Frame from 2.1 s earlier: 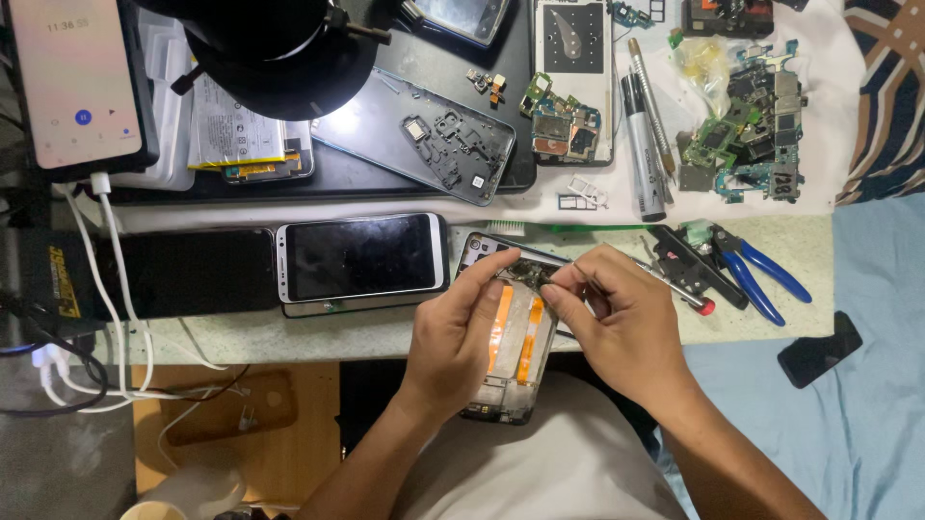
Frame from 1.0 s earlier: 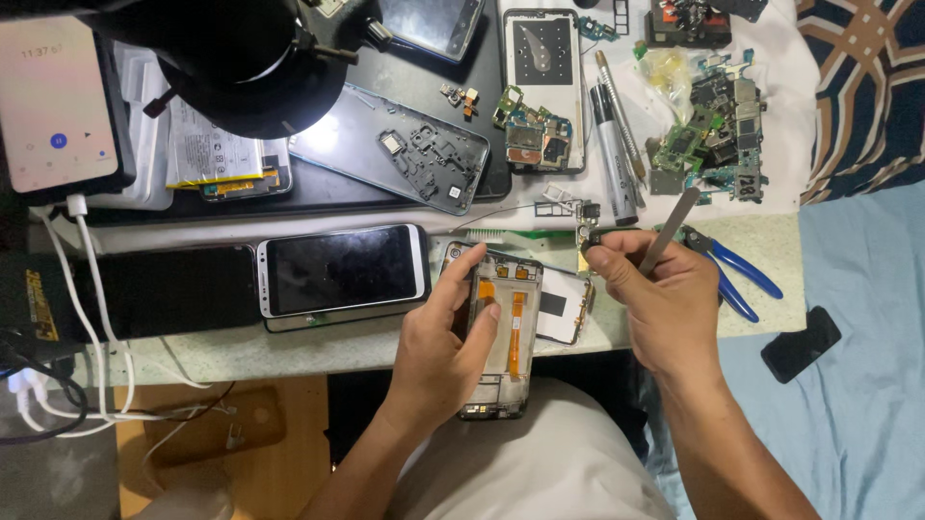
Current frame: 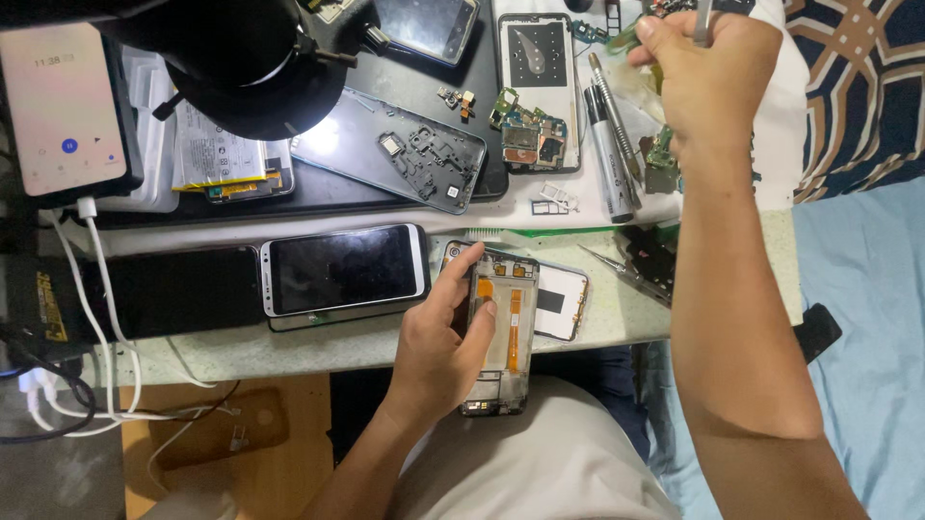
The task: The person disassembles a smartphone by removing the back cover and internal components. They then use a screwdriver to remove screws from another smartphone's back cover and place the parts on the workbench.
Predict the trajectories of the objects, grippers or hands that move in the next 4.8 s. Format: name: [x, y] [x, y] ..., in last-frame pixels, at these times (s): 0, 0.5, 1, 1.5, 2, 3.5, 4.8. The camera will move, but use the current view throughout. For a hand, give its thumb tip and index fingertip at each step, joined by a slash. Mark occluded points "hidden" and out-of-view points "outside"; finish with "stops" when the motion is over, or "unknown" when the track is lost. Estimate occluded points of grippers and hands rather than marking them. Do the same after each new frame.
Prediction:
phone midframe chassis: [499, 334] [499, 330] [520, 301] [534, 274] [537, 265] [529, 262] [514, 294]
small green circuit board with wire: [636, 36] [609, 55] stops
flat metal pry tool: [704, 20] [674, 248] [611, 272] [624, 255] [633, 245] [649, 235] [530, 289]
left hand: [491, 305]/[479, 247] [481, 304]/[475, 244] [492, 302]/[494, 257] [481, 312]/[490, 266] [454, 290]/[486, 265] [479, 316]/[473, 253] [508, 313]/[520, 266]
right hand: [649, 25]/[649, 41] [610, 247]/[607, 234] [561, 292]/[561, 292] [574, 274]/[581, 275] [581, 272]/[593, 272] [594, 261]/[601, 256] [522, 288]/[504, 265]

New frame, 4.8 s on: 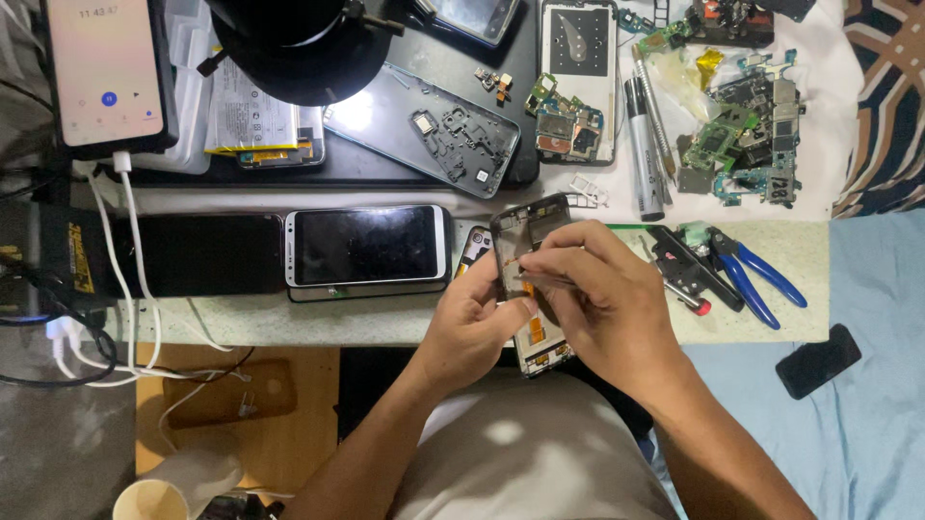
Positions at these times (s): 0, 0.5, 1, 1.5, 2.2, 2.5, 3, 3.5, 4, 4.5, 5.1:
phone midframe chassis: [538, 286] [513, 265] [507, 265] [503, 272] [479, 275] [467, 268] [470, 262] [512, 271] [532, 305] [546, 307] [540, 305]
flat metal pry tool: [556, 282] [617, 273] [650, 261] [669, 293] [627, 261] [602, 264] hidden hidden hidden hidden hidden
left hand: [530, 305]/[545, 258] [545, 304]/[520, 225] [540, 289]/[485, 191] [537, 297]/[468, 197] [515, 320]/[503, 244] [504, 303]/[503, 231] [510, 285]/[499, 218] [483, 319]/[343, 224] [554, 358]/[568, 332] [571, 355]/[564, 309] [549, 343]/[549, 304]
right hand: [548, 280]/[533, 255] [567, 289]/[565, 290] [607, 283]/[602, 276] [625, 322]/[623, 319] [637, 286]/[635, 263] [625, 286]/[626, 264] [576, 332]/[591, 275] [596, 298]/[588, 239] [596, 299]/[570, 250] [581, 331]/[581, 239] [566, 310]/[577, 236]

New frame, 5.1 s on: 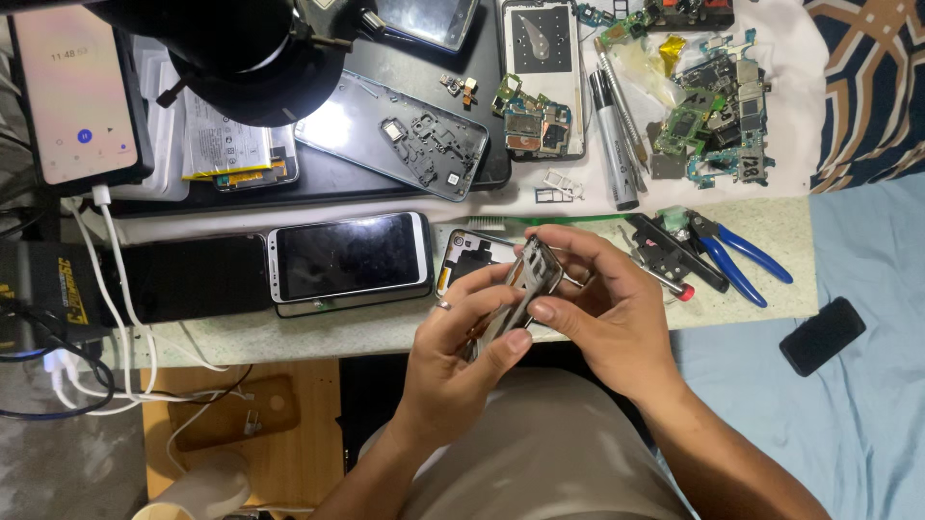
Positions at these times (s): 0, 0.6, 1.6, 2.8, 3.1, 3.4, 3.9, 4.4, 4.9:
phone midframe chassis: [512, 302] [511, 290] [454, 263] [444, 290] [525, 315] [668, 275] [681, 263] [694, 251] [706, 240]
display panel with orange flex cable: hidden [535, 275] [571, 300] [725, 244] [814, 221] [873, 225] [870, 240] [799, 231] [585, 281]
left hand: [522, 338]/[521, 300] [503, 319]/[513, 284] [449, 267]/[436, 213] [396, 270]/[448, 243] [544, 336]/[513, 251] [633, 308]/[669, 227] [753, 228]/[772, 196] [732, 258]/[748, 234] [578, 320]/[589, 317]
right hand: [536, 305]/[544, 232] [531, 288]/[551, 242] [615, 300]/[643, 255] [837, 258]/[810, 231] outside/[898, 212] outside outside [909, 261]/[871, 237] [653, 327]/[674, 278]

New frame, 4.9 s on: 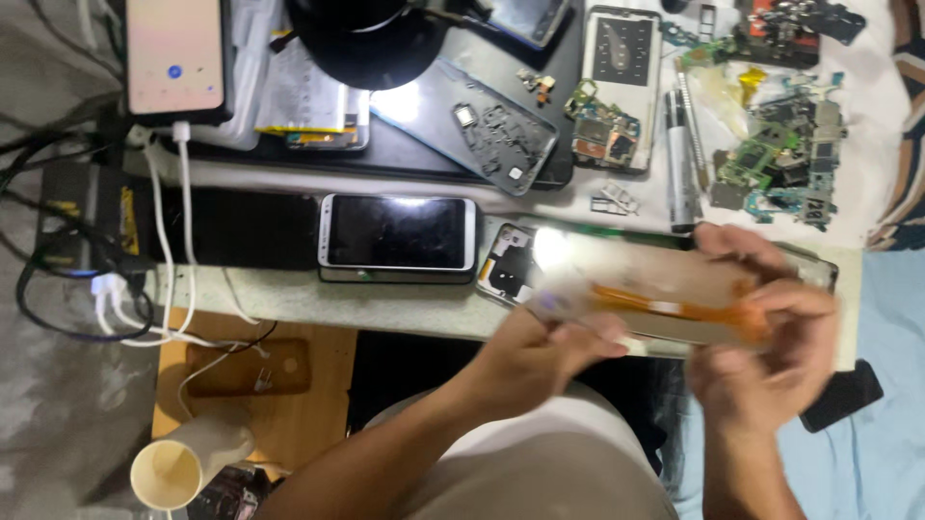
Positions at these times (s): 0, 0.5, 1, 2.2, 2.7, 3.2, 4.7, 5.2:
phone midframe chassis: [766, 270] [766, 270] [766, 270] [766, 270] [766, 270] [766, 270] [561, 292] [569, 297]
display panel with orange flex cable: [647, 292] [489, 290] [380, 226] [317, 83] [322, 97] stops
flat metal pry tool: [640, 267] [640, 267] [640, 267] [640, 267] [640, 267] [640, 267] [661, 262] [682, 259]
white phone back cover with black strip: [528, 267] [528, 267] [528, 267] [528, 267] [557, 281] [563, 278] hidden hidden
left hand: [631, 330]/[636, 329] [446, 292]/[480, 278] [388, 255]/[373, 215] [290, 81]/[283, 86] [331, 160]/[319, 145] [515, 321]/[521, 283] [515, 323]/[531, 251] [525, 331]/[550, 262]
right hand: [719, 348]/[744, 303] [547, 330]/[538, 319] [502, 355]/[490, 330] [631, 291]/[630, 274] [561, 329]/[588, 267] [646, 311]/[683, 255] [639, 309]/[669, 275] [720, 293]/[739, 276]

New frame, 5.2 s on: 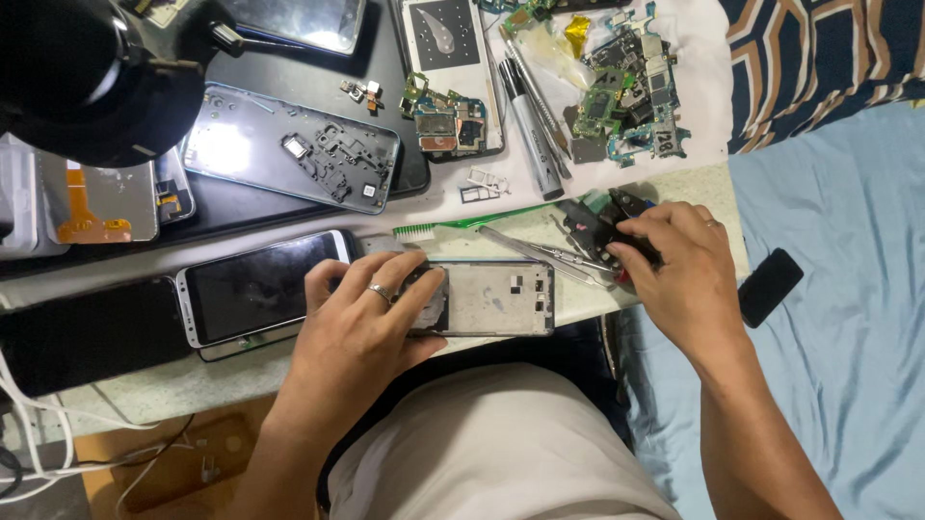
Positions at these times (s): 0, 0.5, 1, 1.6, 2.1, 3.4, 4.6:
phone midframe chassis: [474, 299] [483, 297] [479, 283] [480, 279] [472, 295] [479, 300] [465, 302]
black plastic motherboard cover: [590, 228] [590, 228] [590, 228] [590, 228] [590, 219] [495, 302] [458, 314]
narrow black speaker module: [636, 231] [636, 241] [515, 319] [499, 312] hidden hidden hidden
left hand: [438, 349]/[437, 274] [448, 349]/[433, 272] [447, 325]/[434, 270] [442, 328]/[440, 276] [435, 352]/[437, 292] [443, 356]/[431, 253] [439, 353]/[436, 278]
right hand: [616, 250]/[627, 229] [643, 244]/[652, 232] [546, 326]/[543, 318] [591, 268]/[593, 267] [594, 253]/[624, 213] [543, 290]/[536, 272] [500, 312]/[477, 292]

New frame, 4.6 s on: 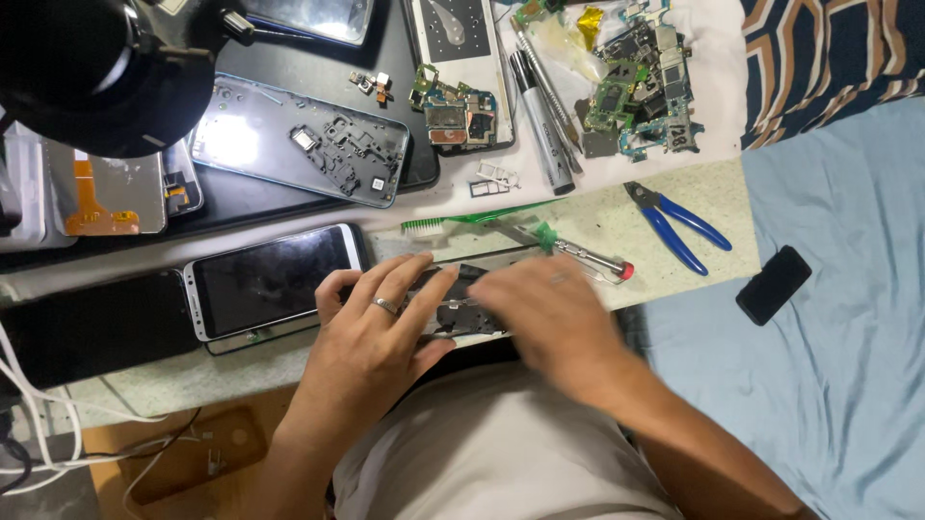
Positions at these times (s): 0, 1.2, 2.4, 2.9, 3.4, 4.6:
phone midframe chassis: [474, 296] [518, 311] [588, 277] [598, 274] [604, 276] [640, 260]
flat metal pry tool: [528, 241] [493, 246] [479, 255] stops
black plastic motherboard cover: [470, 308] [505, 318] [573, 292] [590, 281] [589, 284] [621, 263]
precision screwdriver with red cap: [587, 256] [514, 235] [509, 225] stops
white SIM card tray: [496, 173] [496, 173] hidden [627, 259] [634, 263] [681, 257]
blue-handled flush cutters: [671, 222] [671, 222] [671, 222] [671, 222] [685, 224] [731, 27]
left hand: [447, 347]/[446, 271] [474, 354]/[484, 299] [563, 320]/[565, 267] [557, 319]/[568, 239] [557, 320]/[572, 242] [570, 339]/[574, 288]
right hand: [510, 307]/[486, 286] [549, 252]/[552, 240] [517, 182]/[527, 177] [649, 260]/[649, 249] [676, 233]/[685, 208] [760, 48]/[758, 25]

